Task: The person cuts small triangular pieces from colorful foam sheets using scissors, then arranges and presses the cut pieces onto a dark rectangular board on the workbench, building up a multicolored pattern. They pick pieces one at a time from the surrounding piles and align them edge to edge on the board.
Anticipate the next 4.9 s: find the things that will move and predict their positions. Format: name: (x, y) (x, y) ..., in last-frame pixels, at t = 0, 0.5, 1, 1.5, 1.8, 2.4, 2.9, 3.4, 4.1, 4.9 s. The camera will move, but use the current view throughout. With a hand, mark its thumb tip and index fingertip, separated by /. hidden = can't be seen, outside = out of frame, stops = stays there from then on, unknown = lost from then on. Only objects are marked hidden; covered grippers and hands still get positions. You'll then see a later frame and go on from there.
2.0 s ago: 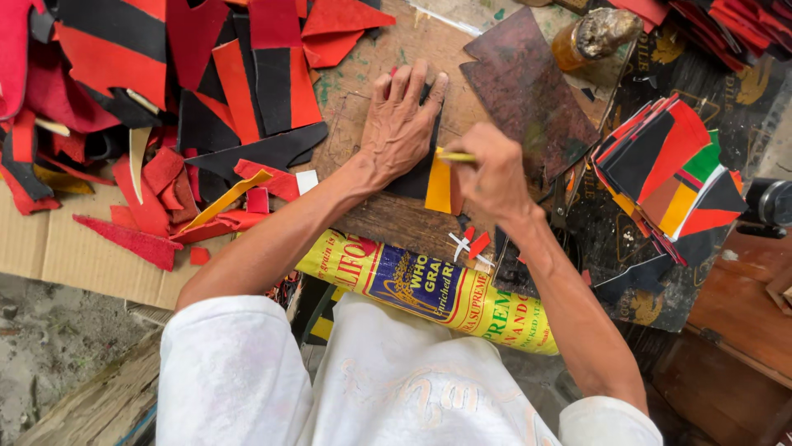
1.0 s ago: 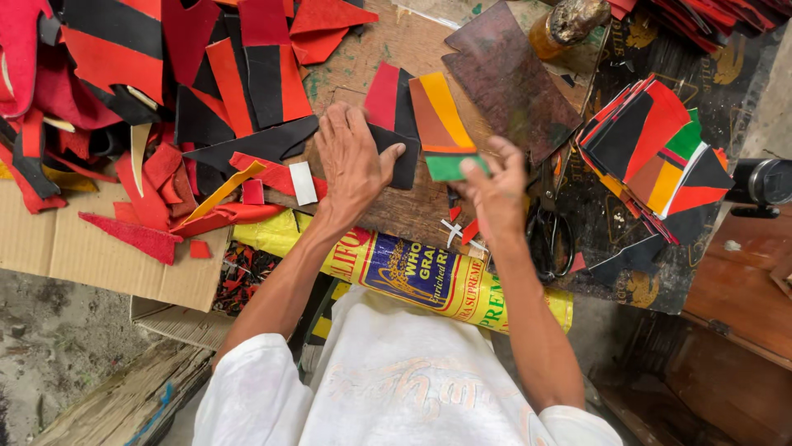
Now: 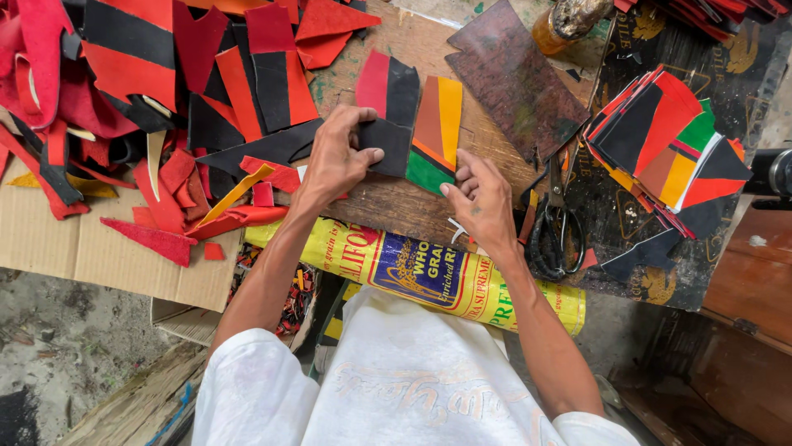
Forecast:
dark brown rectangular template board: (515, 82) (515, 82) (521, 84) (537, 85) (506, 140) (459, 146) (461, 148) (462, 137) (450, 117) (442, 130)
crimson and black patchwork piece: (386, 114) (395, 115) (398, 119) (398, 119) (398, 119) (398, 119) (398, 119) (392, 81) (390, 74) (390, 74)
yellow, brown and green patchwork piece: (436, 134) (446, 131) (445, 187) stops
left hand: (378, 157)/(373, 118) (384, 163)/(382, 112) (368, 139)/(363, 104) (386, 140)/(387, 114) (401, 102)/(407, 89) (386, 128)/(375, 121) (377, 110)/(367, 102) (394, 112)/(376, 74) (385, 100)/(372, 35) (393, 88)/(385, 36)
right hand: (445, 188)/(458, 147) (425, 191)/(431, 138) (530, 155)/(577, 86) (569, 117)/(613, 68) (585, 113)/(624, 79) (480, 224)/(477, 215) (438, 185)/(441, 147) (434, 187)/(439, 154) (489, 163)/(498, 145) (491, 171)/(500, 171)

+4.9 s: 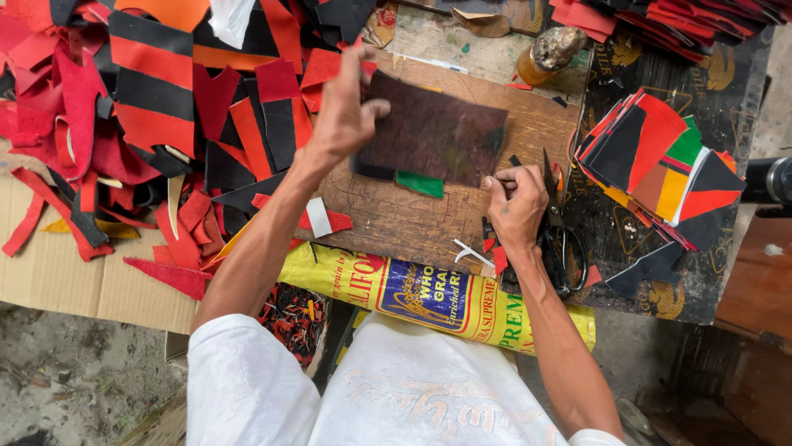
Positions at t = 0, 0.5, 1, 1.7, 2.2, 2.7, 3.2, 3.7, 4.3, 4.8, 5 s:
dark brown rectangular template board: (433, 133) (459, 49) (435, 138) (427, 144) (431, 147) (438, 152) (434, 145) (433, 149) (421, 162) (409, 166) (406, 168)
crimson and black patchwork piece: (374, 168) (374, 168) (374, 168) (374, 168) (374, 168) (374, 168) (374, 168) (374, 168) (374, 168) (318, 137) (301, 146)
left hand: (388, 104)/(377, 55) (343, 3)/(340, 13) (382, 107)/(375, 93) (364, 123)/(342, 99) (373, 126)/(351, 94) (381, 128)/(364, 92) (376, 129)/(370, 117) (355, 119)/(355, 108) (350, 163)/(347, 134) (345, 128)/(342, 116) (331, 125)/(334, 117)
right hand: (489, 178)/(498, 177) (497, 178)/(507, 153) (510, 151)/(522, 127) (482, 163)/(501, 133) (484, 169)/(504, 137) (490, 182)/(507, 152) (432, 198)/(439, 137) (420, 193)/(421, 137) (399, 193)/(410, 142) (387, 193)/(397, 146) (393, 189)/(396, 148)

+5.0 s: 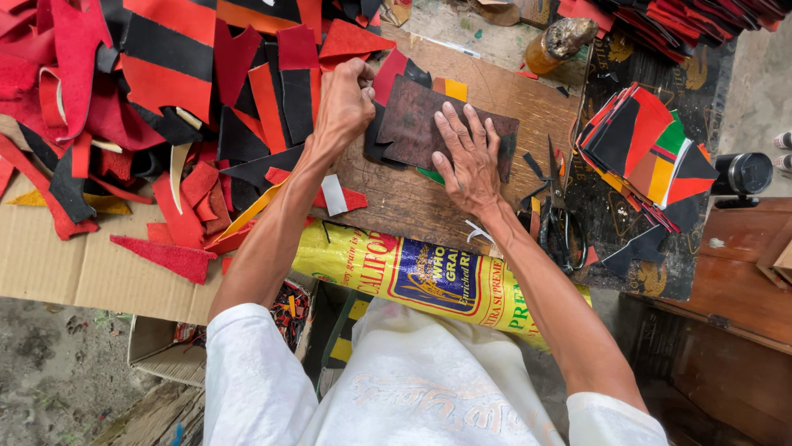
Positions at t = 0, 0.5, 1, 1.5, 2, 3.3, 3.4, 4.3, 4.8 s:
dark brown rectangular template board: (445, 131) (440, 138) (435, 143) (431, 145) (426, 140) (398, 129) (397, 128) (465, 136) (447, 133)
crimson and black patchwork piece: (392, 74) (386, 84) (384, 86) (377, 88) (372, 81) (346, 61) (348, 60) (390, 116) (390, 117)
yellow, brown and green patchwork piece: (453, 89) (453, 89) (453, 89) (453, 89) (453, 89) (453, 89) (453, 89) (412, 65) (408, 68)
left hand: (369, 85)/(371, 77) (368, 98)/(370, 89) (367, 119)/(361, 109) (363, 117)/(359, 97) (357, 107)/(353, 88) (334, 86)/(325, 76) (333, 86)/(326, 76) (383, 96)/(375, 74) (388, 117)/(369, 95)
right hand: (432, 152)/(435, 111) (426, 166)/(428, 123) (419, 173)/(425, 130) (421, 171)/(427, 129) (412, 169)/(418, 124) (379, 143)/(389, 94) (391, 130)/(403, 84) (473, 139)/(508, 102) (455, 144)/(467, 113)

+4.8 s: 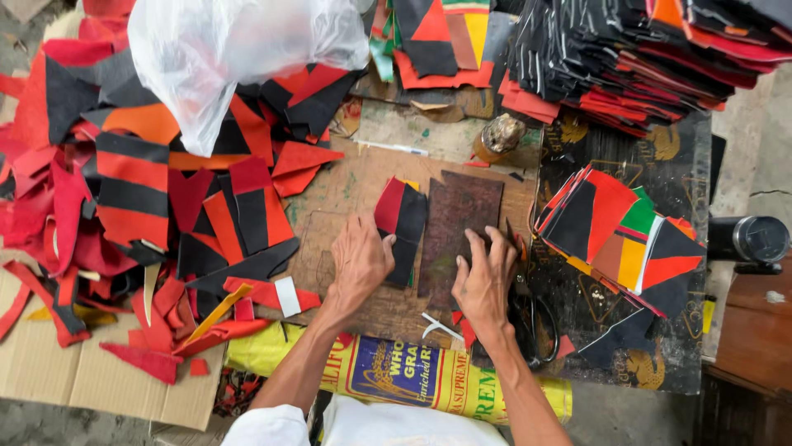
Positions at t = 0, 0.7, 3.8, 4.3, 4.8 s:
dark brown rectangular template board: (459, 235) (419, 230) stops
yellow, brown and green patchwork piece: (412, 186) (424, 188) outside hidden hidden
left hand: (393, 237)/(373, 219) (387, 231)/(379, 219) (327, 192)/(325, 174) (327, 197)/(326, 179) (328, 201)/(327, 187)
right hand: (462, 260)/(471, 232) (448, 231)/(464, 201) outside unknown

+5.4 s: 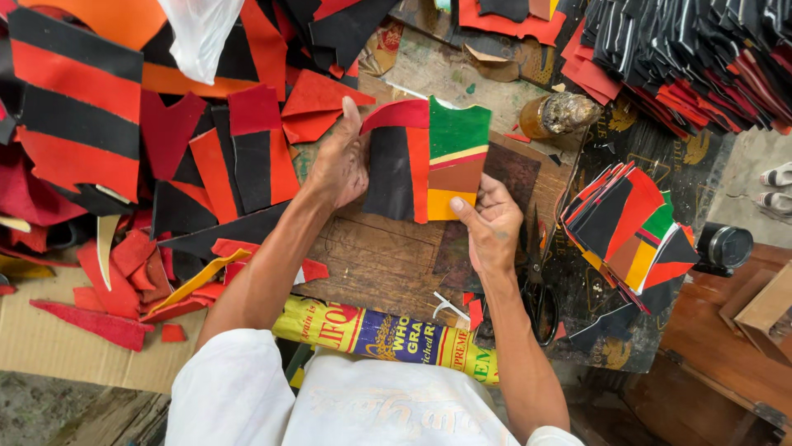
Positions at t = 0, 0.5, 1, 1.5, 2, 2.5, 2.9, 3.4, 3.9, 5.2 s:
dark brown rectangular template board: (505, 180) (505, 180) (482, 225) (559, 236) (394, 180) (419, 232) (415, 225) (411, 226) (413, 231) (420, 229)
wide multicolored patchwork panel: (426, 161) (416, 181) (407, 246) (428, 245) stops
left hand: (355, 112)/(400, 107) (402, 188)/(403, 155) (351, 216)/(342, 161) (343, 223)/(339, 184) (309, 167)/(299, 125) (354, 212)/(347, 195) (337, 210)/(329, 204) (332, 204)/(331, 193) (339, 210)/(331, 194) (341, 208)/(337, 197)
right hand: (455, 202)/(476, 172) (445, 214)/(462, 186) (458, 267)/(529, 223) (552, 281)/(565, 258) (450, 291)/(465, 262) (485, 263)/(504, 235) (463, 249)/(486, 224) (452, 256)/(480, 225) (454, 263)/(480, 231) (369, 252)/(373, 212)

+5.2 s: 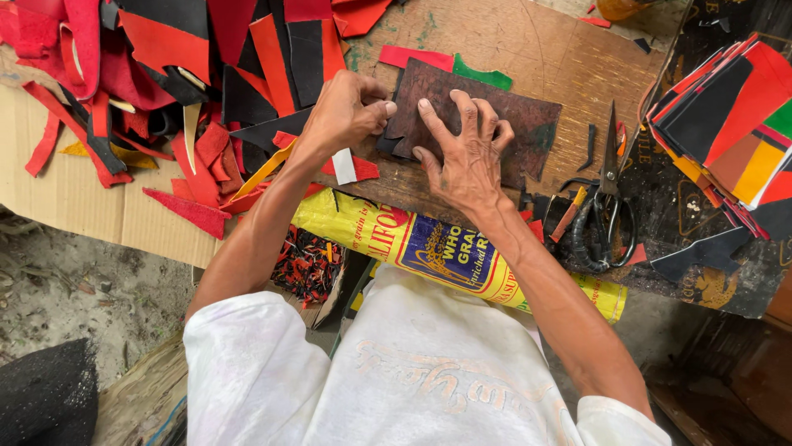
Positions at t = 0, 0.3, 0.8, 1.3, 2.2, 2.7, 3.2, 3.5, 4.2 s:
dark brown rectangular template board: (473, 123) (472, 119) (468, 121) (459, 104) (468, 94) (464, 91) (462, 89) (464, 86) (457, 86)
left hand: (391, 107)/(388, 99) (401, 112)/(383, 111) (397, 104)/(377, 102) (390, 82)/(374, 79) (397, 76)/(376, 75) (392, 83)/(369, 64) (383, 99)/(386, 63) (383, 93)/(389, 59) (385, 113)/(388, 57)
right hand: (420, 157)/(423, 108) (418, 155)/(422, 103) (474, 173)/(486, 136) (475, 166)/(497, 121) (463, 155)/(487, 117) (439, 136)/(455, 88) (436, 129)/(445, 83) (435, 126)/(447, 78) (422, 130)/(431, 73)

